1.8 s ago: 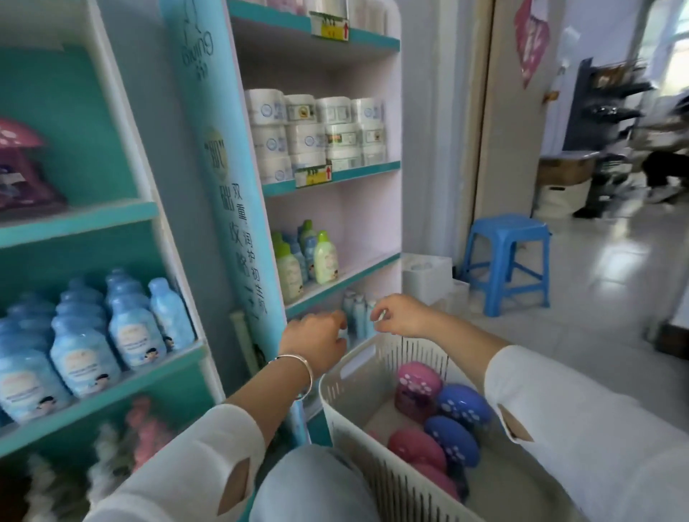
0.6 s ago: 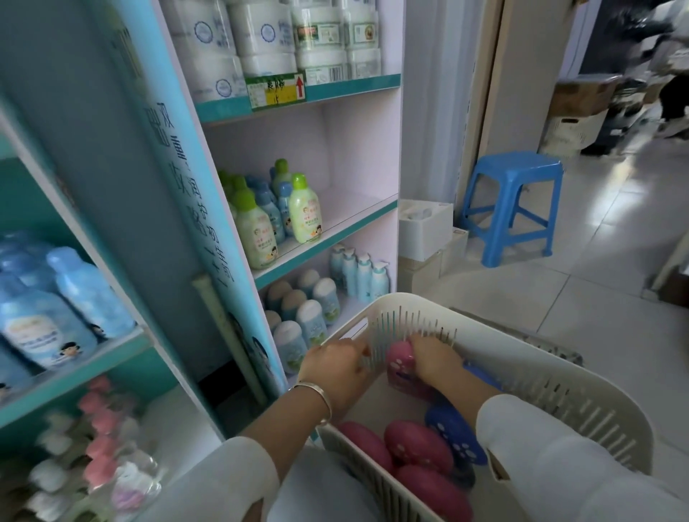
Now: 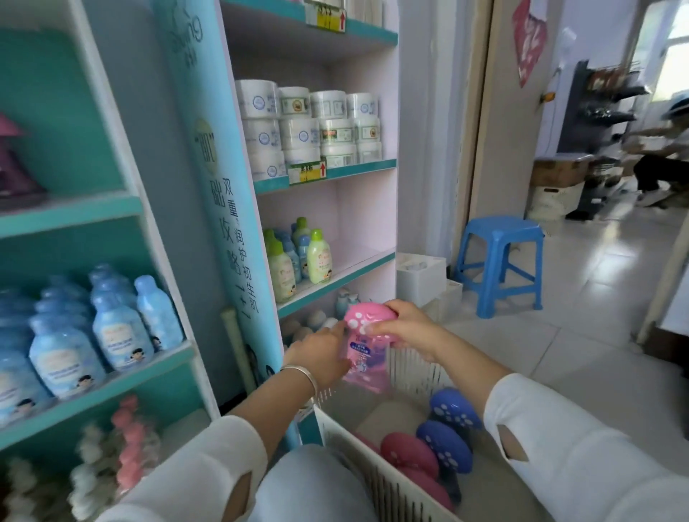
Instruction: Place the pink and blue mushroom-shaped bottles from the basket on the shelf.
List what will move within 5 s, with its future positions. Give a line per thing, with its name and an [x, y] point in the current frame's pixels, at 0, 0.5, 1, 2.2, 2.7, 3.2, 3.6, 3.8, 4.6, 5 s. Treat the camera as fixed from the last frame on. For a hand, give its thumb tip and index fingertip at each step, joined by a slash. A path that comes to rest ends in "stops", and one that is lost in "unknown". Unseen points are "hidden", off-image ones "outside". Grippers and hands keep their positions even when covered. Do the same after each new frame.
pink mushroom-shaped bottle: [368, 344] [237, 289] [54, 172] [7, 163] outside outside stops
pink mushroom-shaped bottle: [409, 454] [409, 454] [409, 454] [409, 454] [409, 454] [409, 454] [409, 454] [409, 454] [397, 420] [385, 367]
left hand: [348, 354]/[348, 323] [233, 309]/[215, 266] [15, 184]/outside outside outside [200, 265]/[204, 256] [344, 356]/[344, 344] [361, 381]/[364, 368] [374, 396]/[377, 377] [389, 389]/[382, 347]
right hand: [361, 331]/[368, 311] [227, 241]/[234, 236] [18, 183]/[19, 173] outside [2, 169]/[17, 157] [219, 258]/[212, 251] [358, 356]/[353, 348] [382, 400]/[377, 395] [384, 406]/[381, 388] [372, 336]/[369, 322]

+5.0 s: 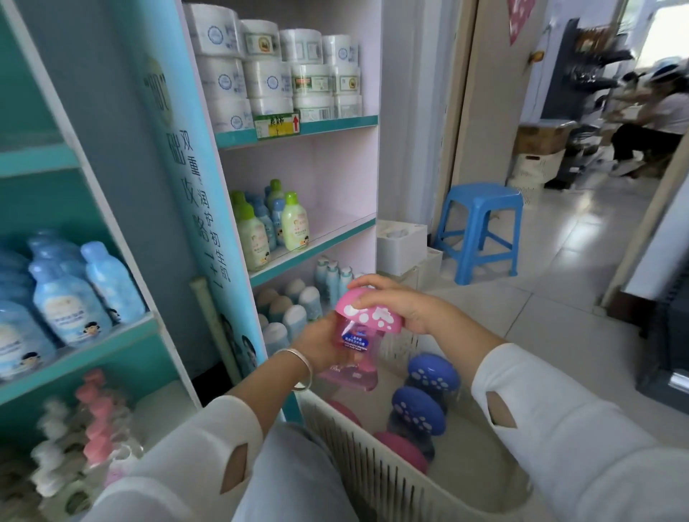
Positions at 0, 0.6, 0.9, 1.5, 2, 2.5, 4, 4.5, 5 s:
pink mushroom-shaped bottle: [362, 336] [194, 248] [25, 176] outside outside outside stops
left hand: [367, 357]/[360, 315] [221, 263]/[198, 246] [76, 196]/[40, 171] outside outside outside [341, 358]/[343, 357] [340, 369]/[343, 367] [337, 373]/[342, 359]
right hand: [349, 304]/[347, 290] [219, 281]/[215, 262] [73, 226]/[76, 204] outside outside outside [348, 405]/[346, 393] [343, 423]/[331, 403] [344, 409]/[343, 383]

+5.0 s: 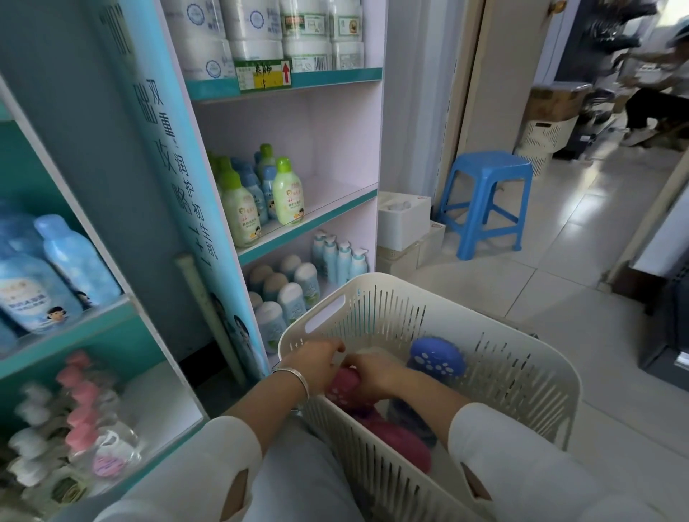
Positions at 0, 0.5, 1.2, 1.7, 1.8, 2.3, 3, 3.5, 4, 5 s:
pink mushroom-shaped bottle: [350, 392] [350, 326] [86, 213] outside outside outside outside outside outside hidden
left hand: [335, 359]/[340, 344] [330, 322]/[325, 276] [110, 227]/[33, 164] outside outside outside outside outside outside [382, 346]/[385, 336]
right hand: [342, 397]/[342, 368] [344, 302]/[350, 279] [113, 237]/[112, 216] outside outside outside outside outside outside [401, 372]/[397, 360]

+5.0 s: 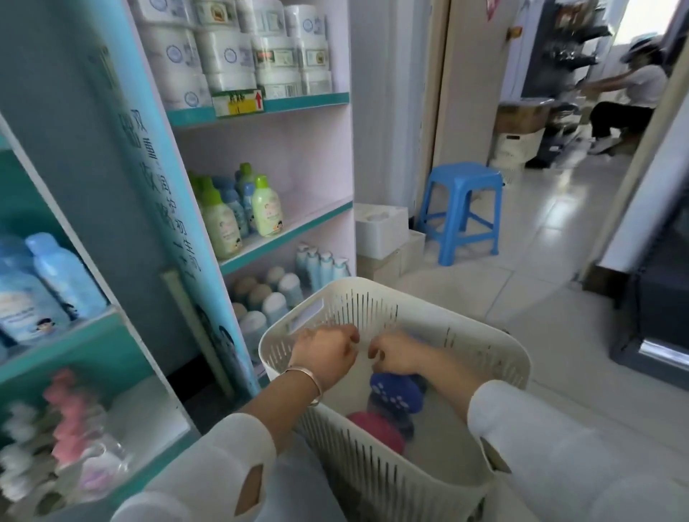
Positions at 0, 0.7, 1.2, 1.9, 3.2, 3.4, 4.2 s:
pink mushroom-shaped bottle: [377, 432] [377, 432] [383, 435] [352, 366] outside outside outside
left hand: [353, 340]/[357, 332] [368, 385]/[372, 372] [368, 436]/[387, 415] [354, 355]/[363, 335] outside outside outside
right hand: [374, 366]/[372, 355] [375, 394]/[370, 369] [367, 362]/[370, 367] [373, 320]/[363, 319] outside outside outside

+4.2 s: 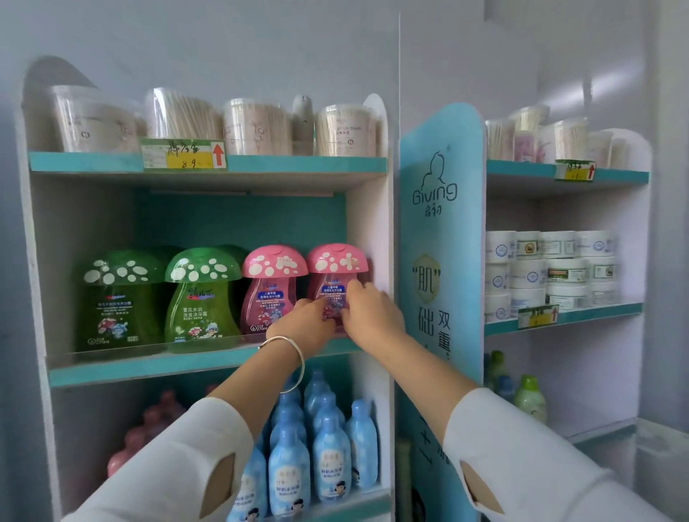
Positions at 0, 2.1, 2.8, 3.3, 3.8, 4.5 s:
left hand: [332, 320]/[334, 311] [319, 309]/[320, 312] [323, 318]/[324, 320] [327, 314]/[325, 319] [329, 313]/[328, 317] [331, 306]/[333, 301]
right hand: [349, 306]/[352, 294] [325, 288]/[336, 279] [326, 310]/[347, 278] unknown

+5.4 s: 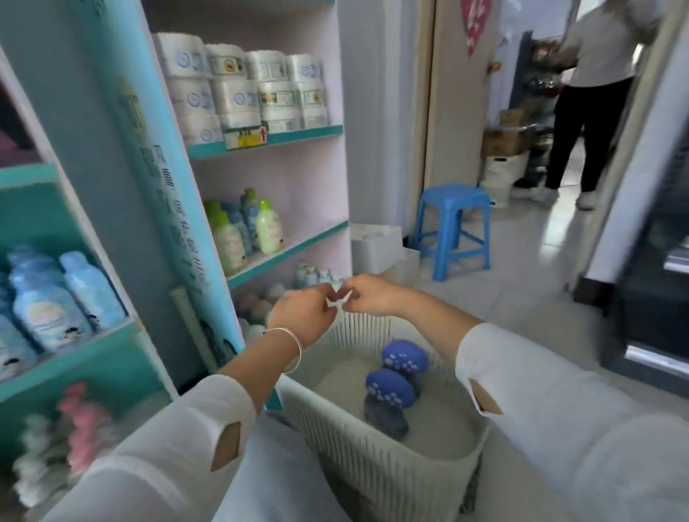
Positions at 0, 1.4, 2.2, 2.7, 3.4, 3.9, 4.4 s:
blue mushroom-shaped bottle: [390, 401] [264, 277] outside outside outside outside outside
left hand: [333, 302]/[334, 293] [281, 297]/[263, 271] outside outside outside outside outside/[7, 129]
right hand: [342, 307]/[337, 299] [260, 248]/[270, 221] outside outside outside outside [40, 135]/[33, 121]

